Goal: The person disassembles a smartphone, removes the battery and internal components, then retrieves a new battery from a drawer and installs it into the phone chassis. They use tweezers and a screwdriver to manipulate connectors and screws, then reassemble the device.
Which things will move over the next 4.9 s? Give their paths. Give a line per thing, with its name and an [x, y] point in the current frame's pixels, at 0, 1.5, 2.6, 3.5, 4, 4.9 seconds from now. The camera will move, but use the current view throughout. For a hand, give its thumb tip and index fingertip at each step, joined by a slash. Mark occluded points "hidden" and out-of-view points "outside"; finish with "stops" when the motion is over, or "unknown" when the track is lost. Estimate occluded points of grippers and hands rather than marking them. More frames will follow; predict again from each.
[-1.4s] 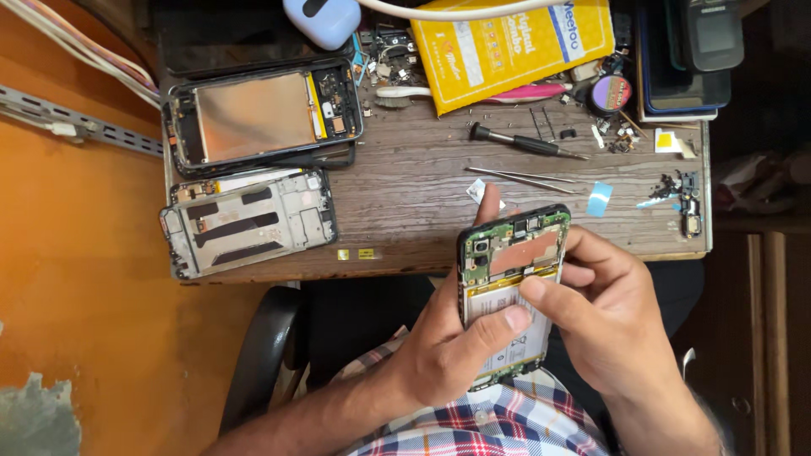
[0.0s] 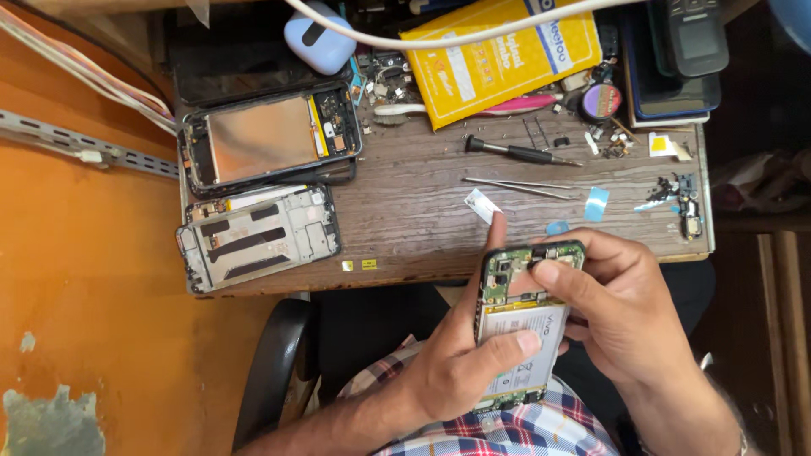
opened smartphone with exposed battery: [525, 324] [511, 355] [510, 383] [514, 381] [521, 306] [510, 298]
left hand: [525, 336]/[491, 221] [436, 297]/[552, 245] [475, 404]/[509, 339] [487, 411]/[529, 371] [511, 295]/[503, 252] [522, 281]/[503, 249]
right hand: [548, 266]/[537, 260] [552, 377]/[521, 363] [542, 353]/[552, 328] [529, 355]/[532, 325] [561, 362]/[564, 309] [545, 323]/[533, 312]

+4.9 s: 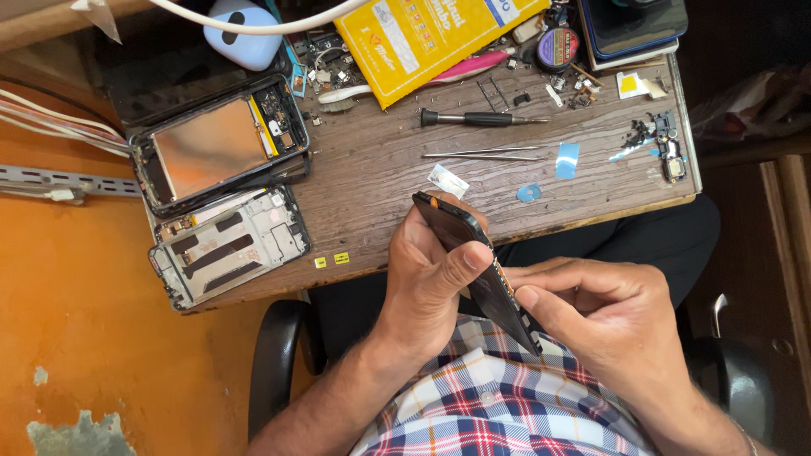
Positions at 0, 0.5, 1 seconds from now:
right hand: [525, 294]/[512, 284] [527, 297]/[515, 284] [539, 295]/[533, 281]

